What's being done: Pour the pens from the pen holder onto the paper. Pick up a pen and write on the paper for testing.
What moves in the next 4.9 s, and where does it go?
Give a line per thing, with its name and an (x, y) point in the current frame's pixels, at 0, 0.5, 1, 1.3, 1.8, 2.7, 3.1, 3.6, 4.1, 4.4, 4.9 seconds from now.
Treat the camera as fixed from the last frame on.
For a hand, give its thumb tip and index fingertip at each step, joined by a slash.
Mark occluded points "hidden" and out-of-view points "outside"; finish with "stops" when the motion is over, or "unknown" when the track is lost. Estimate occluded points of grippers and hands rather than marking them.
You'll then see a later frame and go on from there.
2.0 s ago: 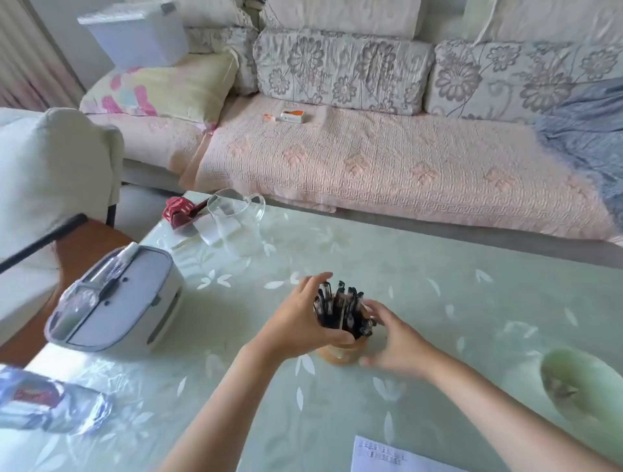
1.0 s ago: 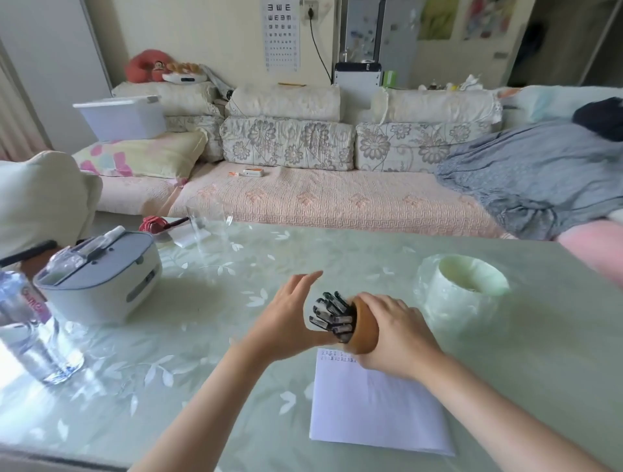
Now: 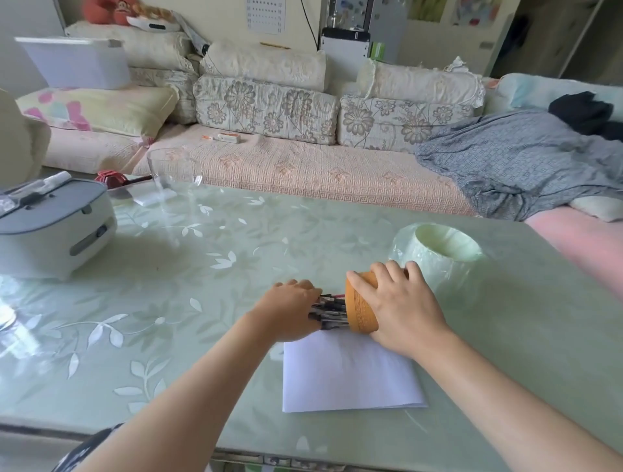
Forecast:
bamboo pen holder: (368, 302) (390, 308) (396, 292) (339, 252) (267, 233) (241, 233) stops
bunch of black and red pens: (330, 311) (340, 313) (348, 322) (333, 322) (333, 322) (333, 322) (327, 316) (321, 309) (319, 303) (319, 299) (331, 272)
pair of black gel pens: hidden hidden hidden (298, 335) (298, 335) (298, 335) (298, 335) (291, 326) (251, 319) (242, 308) (225, 311)
left hand: (323, 321)/(323, 292) (335, 320)/(337, 286) (354, 338)/(341, 276) (330, 284)/(325, 242) (265, 241)/(248, 214) (236, 237)/(221, 224) (287, 328)/(298, 290) (279, 335)/(281, 319) (235, 323)/(240, 313) (218, 314)/(228, 295) (312, 350)/(323, 321)
right hand: (379, 334)/(361, 279) (413, 316)/(382, 281) (398, 321)/(400, 265) (323, 280)/(352, 224) (255, 249)/(273, 209) (264, 252)/(274, 232) (316, 327)/(316, 282) (334, 340)/(319, 297) (338, 315)/(313, 285) (332, 315)/(322, 293) (346, 287)/(337, 267)

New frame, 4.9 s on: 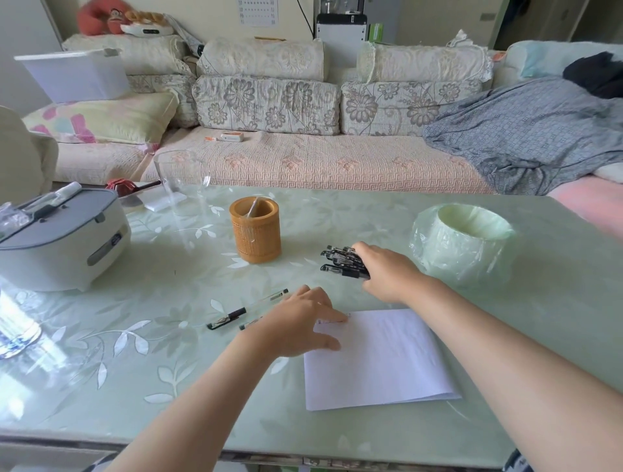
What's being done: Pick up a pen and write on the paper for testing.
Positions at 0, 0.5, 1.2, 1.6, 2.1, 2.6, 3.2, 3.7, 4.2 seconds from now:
bunch of black and red pens: (351, 263) (307, 288) (253, 312) (266, 311) (257, 316) (234, 306) stops
black gel pen: hidden hidden hidden hidden (266, 297) (347, 297) (378, 296) (371, 288) (377, 296)
clear pen cap with black clip: hidden hidden hidden hidden hidden (315, 299) (348, 295) (342, 286) (332, 292)
pair of black gel pens: (248, 310) (262, 306) hidden hidden hidden hidden hidden hidden hidden
left hand: (341, 344)/(349, 314) (258, 305)/(258, 295) (234, 311)/(244, 285) (260, 327)/(265, 286) (249, 303)/(262, 280) (316, 314)/(319, 289) (349, 352)/(342, 287) (347, 289)/(352, 283) (340, 301)/(341, 293)
right hand: (369, 276)/(358, 257) (328, 294)/(305, 279) (265, 308)/(232, 293) (282, 317)/(278, 306) (278, 314)/(272, 310) (352, 315)/(348, 302) (372, 312)/(373, 296) (373, 291)/(356, 288) (346, 290)/(350, 301)

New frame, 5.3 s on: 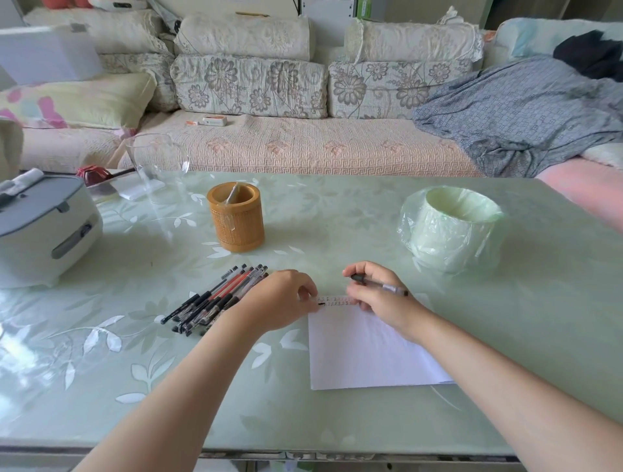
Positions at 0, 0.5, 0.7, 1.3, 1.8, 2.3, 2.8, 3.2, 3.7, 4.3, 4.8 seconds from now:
black gel pen: (379, 284) (373, 276) (369, 283) (362, 295) (360, 301) (358, 303) (360, 304) (358, 303) (359, 304) (373, 284) (363, 275)
clear pen cap with black clip: (318, 303) (309, 298) (305, 296) (301, 297) (302, 298) (303, 298) (305, 297) (304, 296) (305, 297) (305, 297) (299, 294)
left hand: (317, 303)/(316, 296) (310, 293)/(313, 281) (329, 334)/(324, 293) (311, 305)/(313, 294) (320, 309)/(312, 293) (321, 310)/(312, 293) (321, 309)/(312, 292) (321, 307)/(313, 291) (321, 308)/(312, 292) (318, 303)/(310, 292) (301, 294)/(301, 287)
right hand: (352, 290)/(342, 278) (347, 278)/(334, 276) (344, 283)/(332, 279) (329, 304)/(334, 304) (322, 314)/(335, 314) (321, 316)/(335, 314) (325, 318)/(335, 316) (326, 318)/(335, 315) (325, 319)/(335, 316) (334, 294)/(344, 294) (359, 265)/(340, 248)

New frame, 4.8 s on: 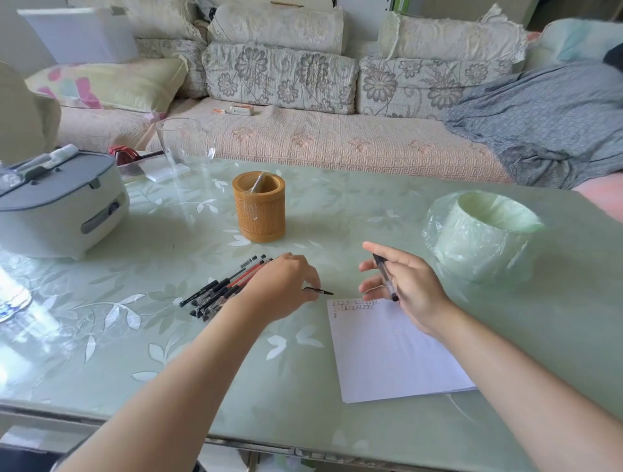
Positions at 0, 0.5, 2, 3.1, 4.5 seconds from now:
black gel pen: (386, 277) (375, 279) (336, 267) (313, 229) (323, 233)
black gel pen: hidden hidden hidden (275, 272) (353, 284)
clear pen cap with black clip: (317, 290) (318, 275) (303, 253) (305, 217) (314, 218)
left hand: (319, 291)/(320, 283) (323, 277)/(327, 273) (314, 252)/(314, 253) (280, 284)/(279, 258) (329, 285)/(334, 284)
right hand: (382, 266)/(363, 246) (368, 281)/(359, 277) (353, 280)/(346, 273) (307, 240)/(301, 241) (375, 289)/(365, 282)

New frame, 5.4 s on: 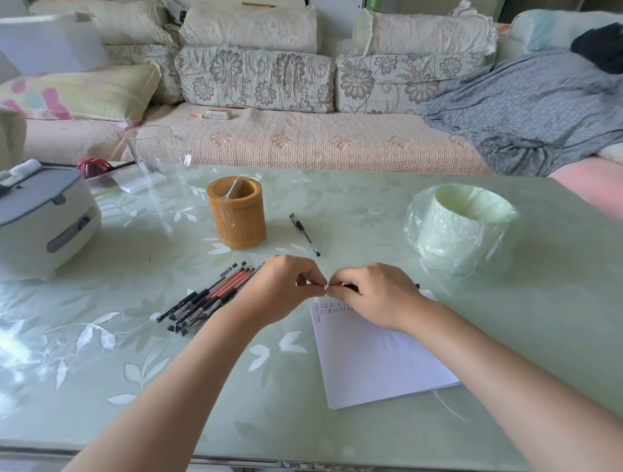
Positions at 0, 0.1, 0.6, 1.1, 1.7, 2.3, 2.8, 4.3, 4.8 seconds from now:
black gel pen: (367, 286) (364, 287) (337, 274) (346, 297) (341, 302) (344, 300) (345, 304) (356, 298) (349, 289)
clear pen cap with black clip: (314, 285) (316, 286) (309, 294) (303, 295) (305, 296) (307, 295) (308, 296) (306, 296) (303, 290)
left hand: (324, 289)/(324, 286) (315, 284)/(316, 282) (306, 285)/(308, 282) (319, 308)/(313, 285) (324, 309)/(315, 286) (328, 310)/(317, 285) (328, 309)/(317, 284) (327, 309)/(316, 286) (303, 289)/(306, 284)
right hand: (327, 284)/(329, 286) (330, 284)/(327, 282) (353, 290)/(327, 267) (336, 307)/(339, 301) (331, 314)/(341, 311) (331, 313)/(341, 311) (332, 316)/(344, 313) (334, 309)/(346, 307) (353, 273)/(335, 253)

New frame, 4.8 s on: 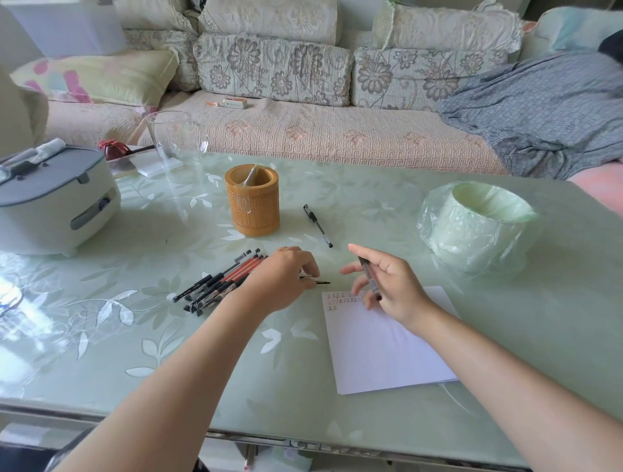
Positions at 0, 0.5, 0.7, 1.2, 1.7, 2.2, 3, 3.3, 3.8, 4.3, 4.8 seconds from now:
black gel pen: (370, 277) (366, 268) (364, 268) (368, 282) (331, 261) (336, 222) (322, 222) stops
dark patterned pen: hidden hidden hidden hidden (246, 312) (246, 312) (246, 312) (246, 313) (287, 278) (340, 255) (393, 257)
clear pen cap with black clip: (315, 280) (315, 262) (314, 263) (324, 303) (299, 247) (327, 209) (315, 211) stops
left hand: (314, 279)/(317, 275) (312, 263)/(316, 258) (318, 266)/(322, 262) (351, 295)/(340, 296) (306, 248)/(306, 248) (278, 265)/(275, 245) (267, 263)/(264, 246) (257, 280)/(238, 288) (261, 285)/(259, 284) (345, 245)/(332, 249) (342, 297)/(338, 279)
right hand: (366, 266)/(348, 245) (353, 270)/(347, 265) (351, 270)/(345, 265) (323, 304)/(370, 298) (350, 276)/(338, 266) (350, 243)/(355, 245) (302, 240)/(294, 240) (269, 297)/(250, 293) (289, 279)/(283, 277) (360, 266)/(341, 263) (378, 226)/(396, 254)

